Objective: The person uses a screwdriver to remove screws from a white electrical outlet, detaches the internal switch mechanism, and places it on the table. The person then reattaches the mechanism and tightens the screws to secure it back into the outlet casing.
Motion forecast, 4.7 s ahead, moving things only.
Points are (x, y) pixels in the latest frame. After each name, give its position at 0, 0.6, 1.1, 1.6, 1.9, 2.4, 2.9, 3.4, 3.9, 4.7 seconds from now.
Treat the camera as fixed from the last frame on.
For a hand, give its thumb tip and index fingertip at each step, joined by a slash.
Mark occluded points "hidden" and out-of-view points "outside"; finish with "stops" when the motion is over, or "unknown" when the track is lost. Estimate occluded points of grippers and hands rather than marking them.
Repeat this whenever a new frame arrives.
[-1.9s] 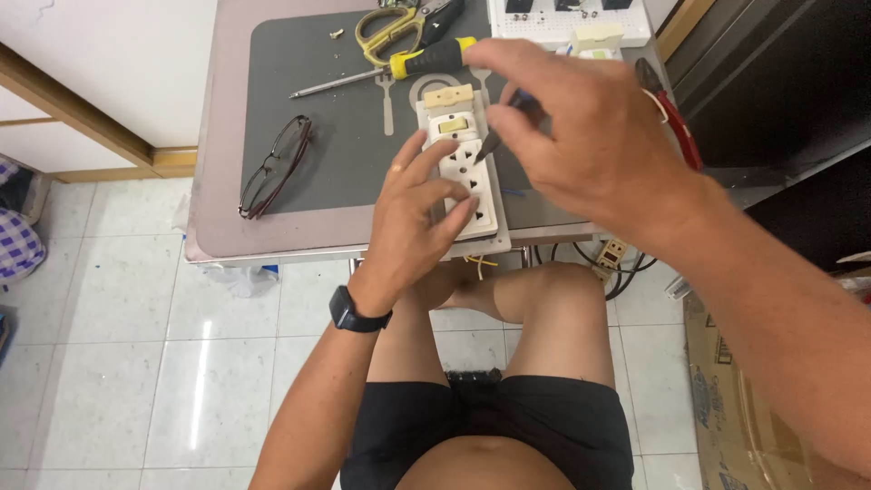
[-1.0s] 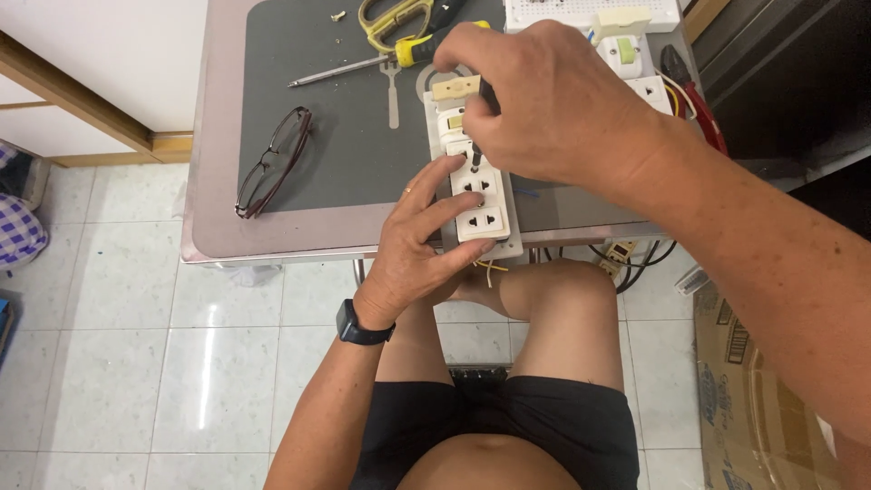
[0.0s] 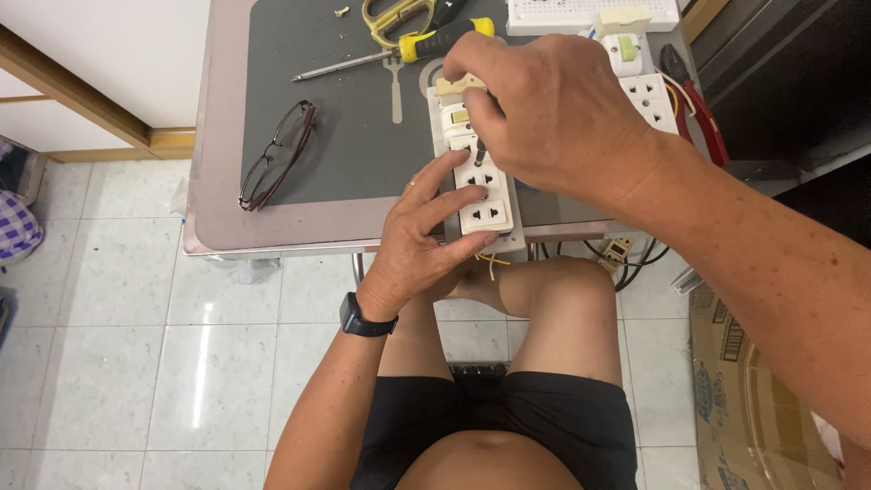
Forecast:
small black screwdriver with blue cap: (483, 142) (488, 126) (482, 129) (492, 128) (491, 123) (491, 149) (487, 160) (488, 150) (489, 141) (494, 136)
left hand: (491, 236)/(483, 194) (492, 237)/(485, 196) (490, 235)/(485, 194) (492, 236)/(486, 194) (496, 237)/(481, 173) (505, 249)/(477, 140) (509, 248)/(466, 131) (510, 249)/(466, 132) (508, 250)/(467, 134) (504, 251)/(476, 133)
right hand: (491, 86)/(462, 78) (505, 96)/(458, 60) (455, 89)/(465, 85) (490, 83)/(468, 68) (471, 81)/(466, 70) (493, 82)/(475, 69) (493, 92)/(452, 71) (497, 107)/(444, 82) (473, 89)/(471, 76) (492, 80)/(485, 76)

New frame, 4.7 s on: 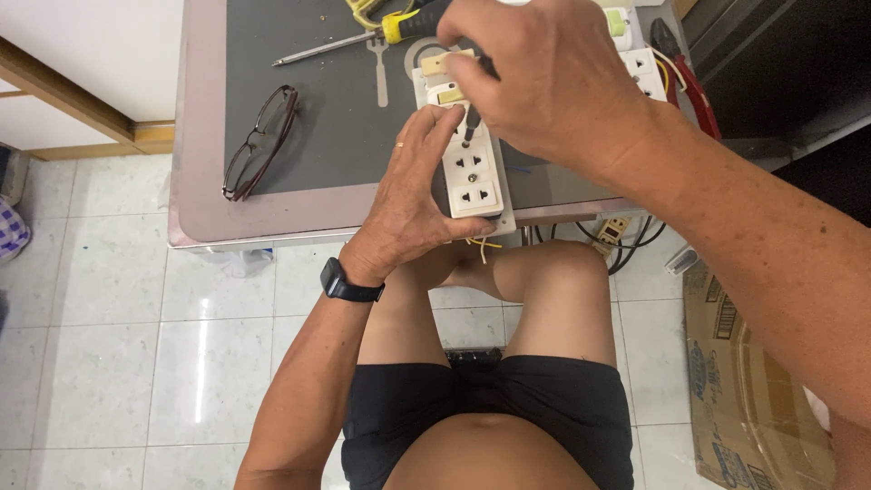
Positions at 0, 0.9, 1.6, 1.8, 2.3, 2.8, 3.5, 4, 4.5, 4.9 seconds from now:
small black screwdriver with blue cap: (475, 112) (473, 93) (571, 120) (573, 118) (553, 130) (553, 142) (640, 217) (710, 208) (515, 129) (466, 117)
white outlet cover: (471, 163) (459, 158) (423, 145) (308, 125) (195, 78) outside outside outside hidden hidden
left hand: (492, 231)/(459, 110) (493, 218)/(445, 102) (459, 204)/(404, 93) (360, 187)/(273, 71) (236, 128)/(200, 51) (225, 26)/outside (327, 173)/(321, 131) (462, 242)/(442, 134) (456, 236)/(438, 152) (456, 234)/(437, 152)
right hand: (471, 52)/(464, 48) (470, 68)/(434, 12) (598, 118)/(592, 111) (601, 130)/(597, 115) (577, 143)/(575, 131) (574, 149)/(572, 139) (658, 232)/(668, 227) (734, 210)/(733, 196) (515, 94)/(527, 109) (452, 87)/(473, 96)

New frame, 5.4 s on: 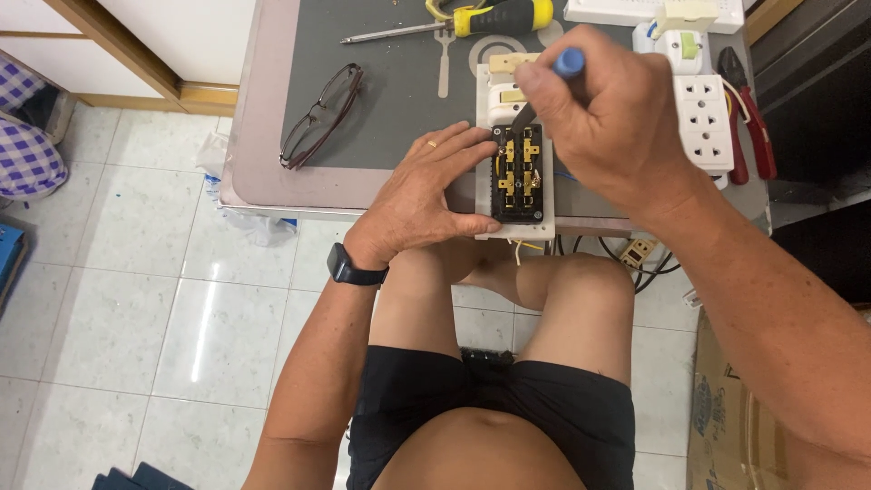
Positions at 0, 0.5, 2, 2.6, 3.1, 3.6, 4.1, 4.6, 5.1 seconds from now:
small black screwdriver with blue cap: (533, 106) (526, 111) (509, 84) (509, 84) (524, 81) (513, 92) (519, 85) (522, 86) (515, 79)
left hand: (498, 228)/(494, 144) (497, 228)/(495, 147) (499, 230)/(493, 154) (497, 232)/(492, 153) (493, 222)/(493, 156) (492, 203)/(491, 156) (488, 200)/(490, 155) (487, 197)/(488, 155) (484, 188)/(485, 150)
right hand: (524, 70)/(547, 86) (514, 78)/(537, 89) (497, 73)/(489, 66) (515, 83)/(479, 42) (517, 64)/(476, 40) (510, 95)/(467, 43) (520, 80)/(489, 35) (524, 83)/(496, 47) (493, 62)/(504, 62)

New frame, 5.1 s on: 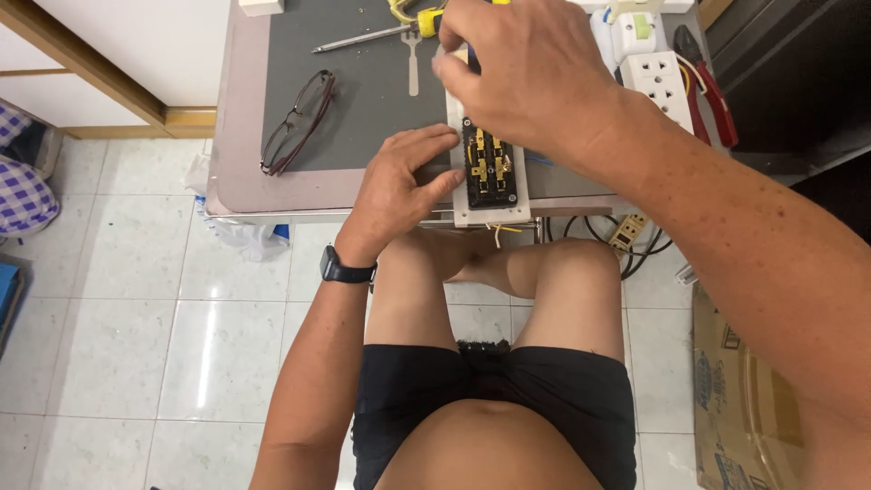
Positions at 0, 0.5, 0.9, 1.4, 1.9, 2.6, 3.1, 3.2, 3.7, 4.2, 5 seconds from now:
small black screwdriver with blue cap: (475, 65) (477, 89) (479, 108) (481, 129) (468, 82) (472, 74) (477, 82) (477, 81) (489, 82) (507, 71) (588, 107)
left hand: (460, 175)/(458, 138) (459, 173)/(457, 141) (456, 161)/(456, 141) (470, 143)/(465, 157) (468, 142)/(473, 150) (466, 146)/(465, 154) (465, 146)/(462, 154) (464, 144)/(457, 155) (459, 142)/(444, 153) (454, 142)/(442, 157) (275, 3)/(282, 8)
right hand: (453, 51)/(463, 50) (472, 60)/(450, 34) (482, 74)/(450, 36) (471, 63)/(462, 38) (451, 72)/(442, 41) (467, 62)/(446, 36) (458, 78)/(449, 40) (489, 77)/(450, 38) (465, 78)/(463, 44) (520, 31)/outside (619, 105)/(619, 97)

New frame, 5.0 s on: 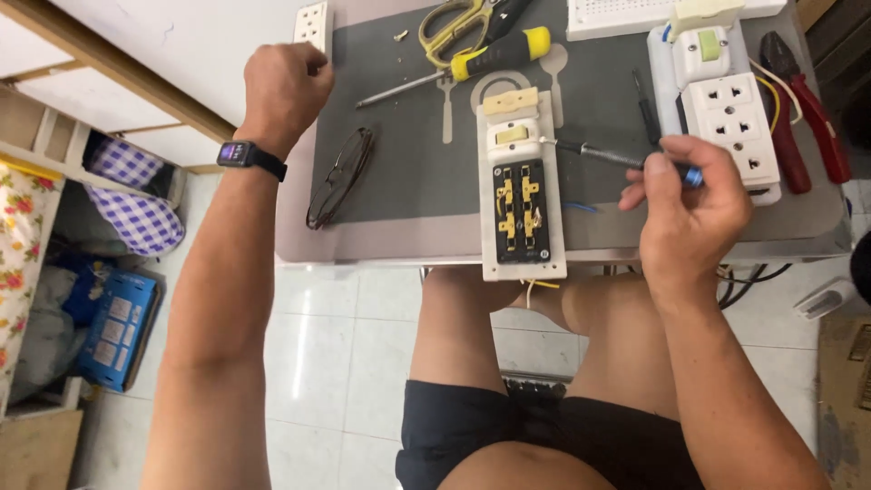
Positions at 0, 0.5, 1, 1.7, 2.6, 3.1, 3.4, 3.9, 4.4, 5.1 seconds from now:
small black screwdriver with blue cap: (622, 159) (622, 170) (622, 198) (572, 220) (517, 218) (515, 182) (513, 159) (492, 145) (541, 191) (537, 199)
left hand: (316, 72)/(324, 74) (320, 63)/(318, 50) (485, 186)/(473, 145) (494, 174)/(490, 140) (497, 176)/(489, 139) (511, 201)/(510, 155) (535, 269)/(534, 177) (533, 259)/(524, 191) (531, 261)/(534, 203) (538, 255)/(529, 182)
right hand: (660, 157)/(660, 146) (661, 167)/(660, 153) (678, 168)/(678, 134) (624, 142)/(582, 153) (506, 122)/(541, 169) (463, 159)/(443, 177) (475, 128)/(509, 143) (492, 147)/(522, 159) (543, 165)/(513, 130) (538, 179)/(513, 131)

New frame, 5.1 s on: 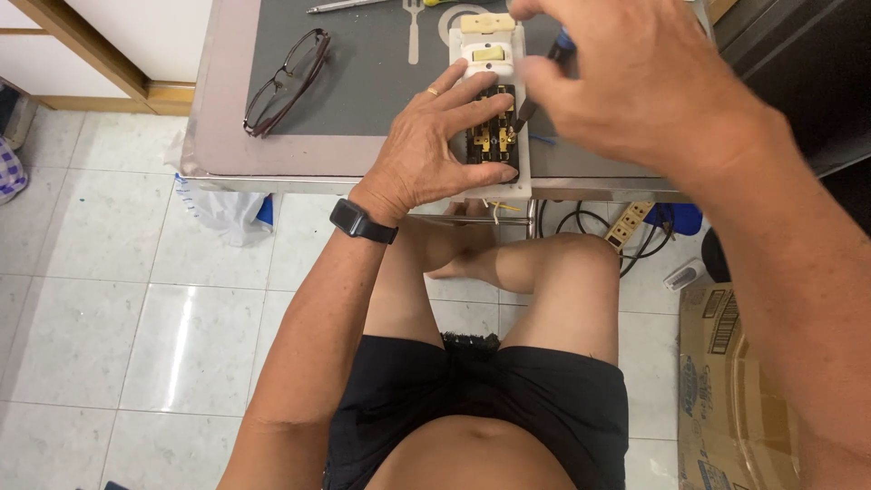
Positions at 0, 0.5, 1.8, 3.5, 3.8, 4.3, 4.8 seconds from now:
left hand: (510, 176)/(508, 100) (509, 174)/(504, 108) (510, 174)/(502, 107) (507, 171)/(506, 105) (508, 171)/(506, 107) (506, 168)/(502, 113) (511, 160)/(509, 119)
right hand: (547, 61)/(525, 11) (535, 33)/(530, 29) (526, 50)/(567, 42) (560, 43)/outside (540, 45)/(525, 3) (521, 63)/(507, 24) (541, 63)/(513, 13)

